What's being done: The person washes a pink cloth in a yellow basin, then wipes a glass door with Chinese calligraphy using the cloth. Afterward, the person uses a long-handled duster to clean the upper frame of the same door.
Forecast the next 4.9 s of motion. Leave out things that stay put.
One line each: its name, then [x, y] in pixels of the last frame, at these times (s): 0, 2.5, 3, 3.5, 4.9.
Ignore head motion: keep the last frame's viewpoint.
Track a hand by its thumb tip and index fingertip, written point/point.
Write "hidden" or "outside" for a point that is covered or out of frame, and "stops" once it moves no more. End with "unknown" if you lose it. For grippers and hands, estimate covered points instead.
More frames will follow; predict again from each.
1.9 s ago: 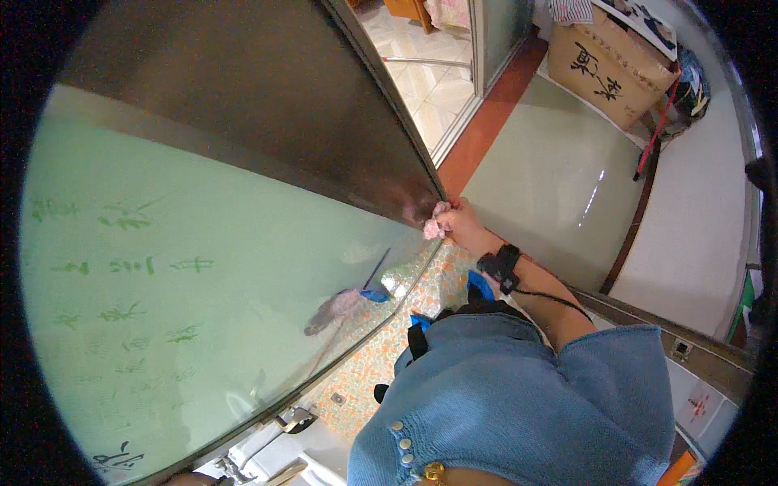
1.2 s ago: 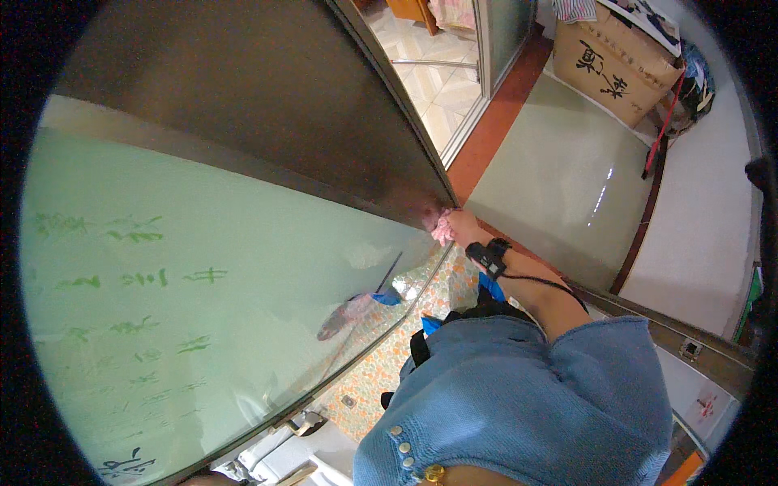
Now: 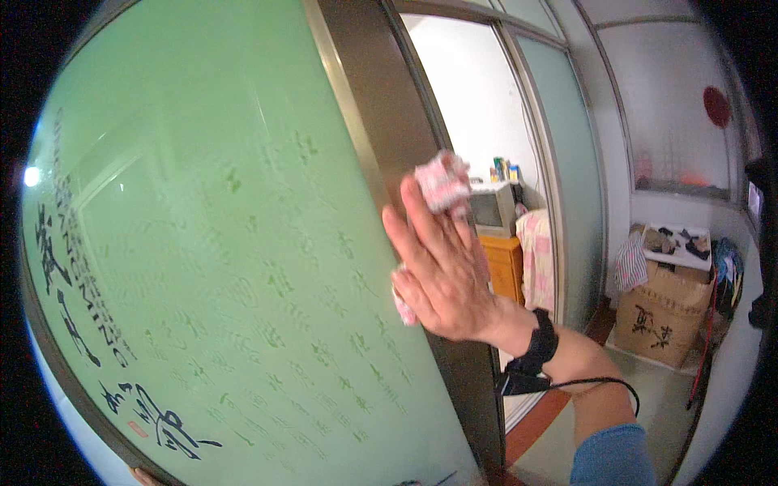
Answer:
pink checked cloth: [441, 188] [451, 257] [484, 386] [480, 399] hidden
green glass door with calligraphy: [243, 298] hidden hidden [272, 321] [245, 428]
right hand: [403, 276]/[395, 209] [450, 237]/[467, 181] [490, 376]/[500, 344] [478, 394]/[489, 363] unknown

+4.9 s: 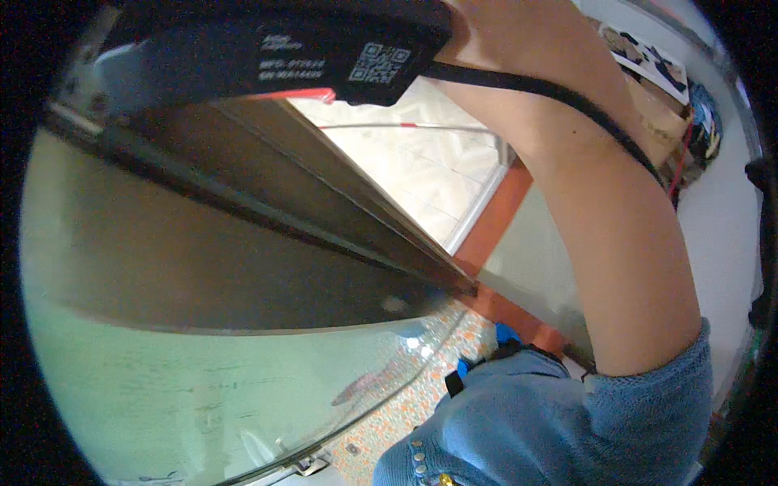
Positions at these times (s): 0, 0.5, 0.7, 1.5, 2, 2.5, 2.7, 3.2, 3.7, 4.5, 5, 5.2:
pink checked cloth: hidden hidden hidden [289, 232] [416, 320] [414, 328] [397, 325] [384, 340] [415, 334] stops
green glass door with calligraphy: [231, 383] [255, 408] [251, 406] [236, 446] [246, 437] [250, 428] [256, 423] [257, 415] [261, 403] [256, 401] [262, 398] [263, 395]
left hand: outside outside outside outside outside outside outside outside/[194, 476] [357, 385]/[334, 381] [374, 339]/[372, 324] stops

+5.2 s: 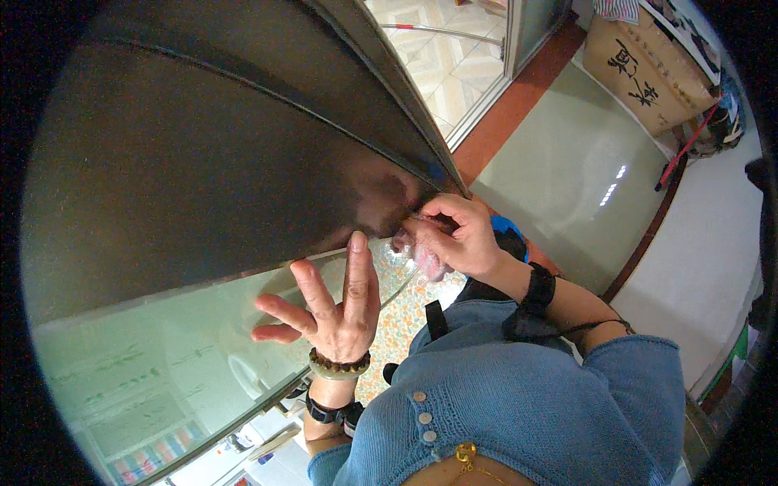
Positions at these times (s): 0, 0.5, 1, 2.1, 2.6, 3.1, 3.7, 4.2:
pink checked cloth: [423, 253] [418, 252] [422, 251] [439, 234] [379, 208] [445, 201] [493, 212] [460, 204]
green glass door with calligraphy: [207, 352] [205, 348] [208, 356] [183, 353] [171, 338] [184, 359] [240, 343] [281, 339]
left hand: [362, 254]/[357, 233] [358, 250]/[355, 228] [359, 251]/[354, 230] [357, 235]/[342, 204] [344, 233]/[326, 195] [346, 231]/[316, 196] [326, 233]/[276, 205] [333, 241]/[287, 220]
right hand: [410, 221]/[420, 223] [406, 226]/[414, 228] [407, 225]/[414, 229] [443, 232]/[437, 226] [378, 224]/[404, 206] [446, 194]/[457, 194] [492, 212]/[493, 215] [463, 202]/[457, 195]

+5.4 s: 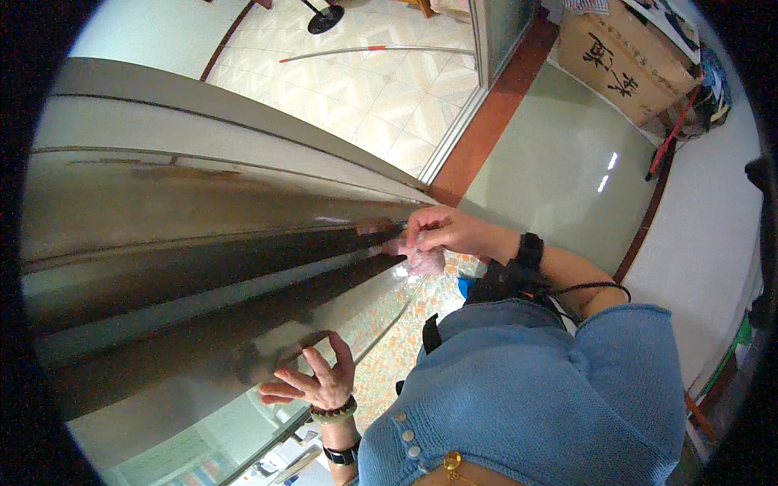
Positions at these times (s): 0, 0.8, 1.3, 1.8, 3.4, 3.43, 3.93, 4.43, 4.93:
pink checked cloth: [421, 253] [372, 216] [421, 209] [310, 153] hidden hidden hidden hidden hidden
green glass door with calligraphy: [243, 425] [264, 392] [254, 425] [162, 444] [85, 351] [85, 349] [80, 344] [85, 352] [83, 344]
left hand: [326, 334]/[304, 345] [324, 346]/[300, 366] [344, 348]/[324, 342] [358, 331]/[343, 321] [370, 324]/[344, 302] [371, 325]/[346, 303] [371, 323]/[359, 299] [370, 325]/[347, 301] [372, 323]/[346, 303]
right hand: [421, 245]/[412, 247] [354, 206]/[320, 179] [408, 203]/[409, 211] [349, 231]/[300, 186] unknown

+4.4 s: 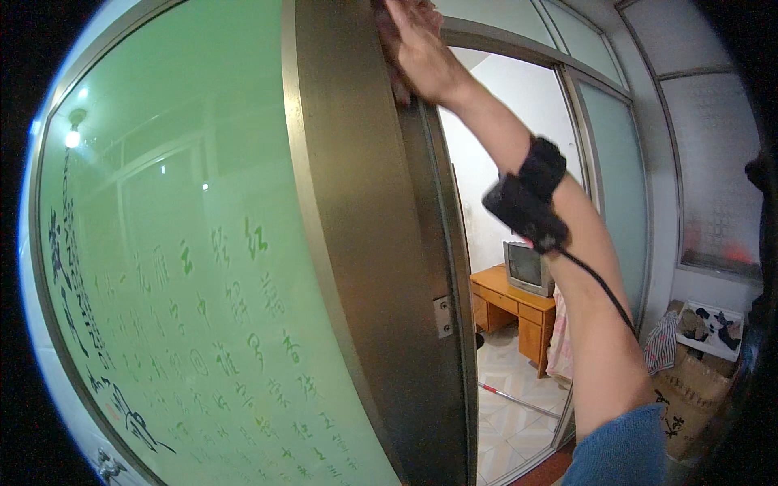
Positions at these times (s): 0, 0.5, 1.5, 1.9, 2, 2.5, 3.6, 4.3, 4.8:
pink checked cloth: [399, 49] [453, 95] [330, 106] outside [333, 11] [350, 363] [452, 239] [450, 440] [462, 432]
green glass door with calligraphy: [219, 316] [223, 313] [238, 315] [253, 308] [251, 307] [236, 321] [247, 380] [248, 400] [200, 341]
left hand: outside outside outside outside outside outside [437, 473]/[411, 455] outside/[387, 478] [427, 475]/[389, 459]
right hand: [393, 25]/outside [427, 147]/[453, 84] [336, 179]/[323, 123] outside outside [399, 412]/[356, 384] [446, 277]/[430, 237] [449, 478]/[444, 464] [449, 471]/[450, 447]

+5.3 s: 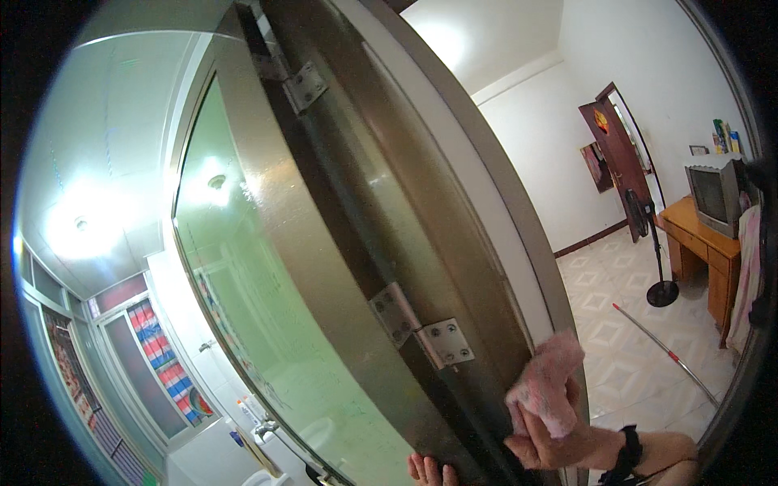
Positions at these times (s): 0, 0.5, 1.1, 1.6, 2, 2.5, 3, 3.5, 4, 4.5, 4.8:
pink checked cloth: [547, 386] [404, 179] [542, 475] outside outside outside outside outside outside outside outside
green glass door with calligraphy: [286, 340] [302, 345] [363, 471] hidden hidden hidden outside [351, 443] [378, 423] [378, 428] [369, 430]
left hand: outside/[446, 462] outside/[446, 468] outside unknown
right hand: [512, 443]/[517, 399] [453, 243]/[431, 175] outside/[533, 479] outside outside unknown

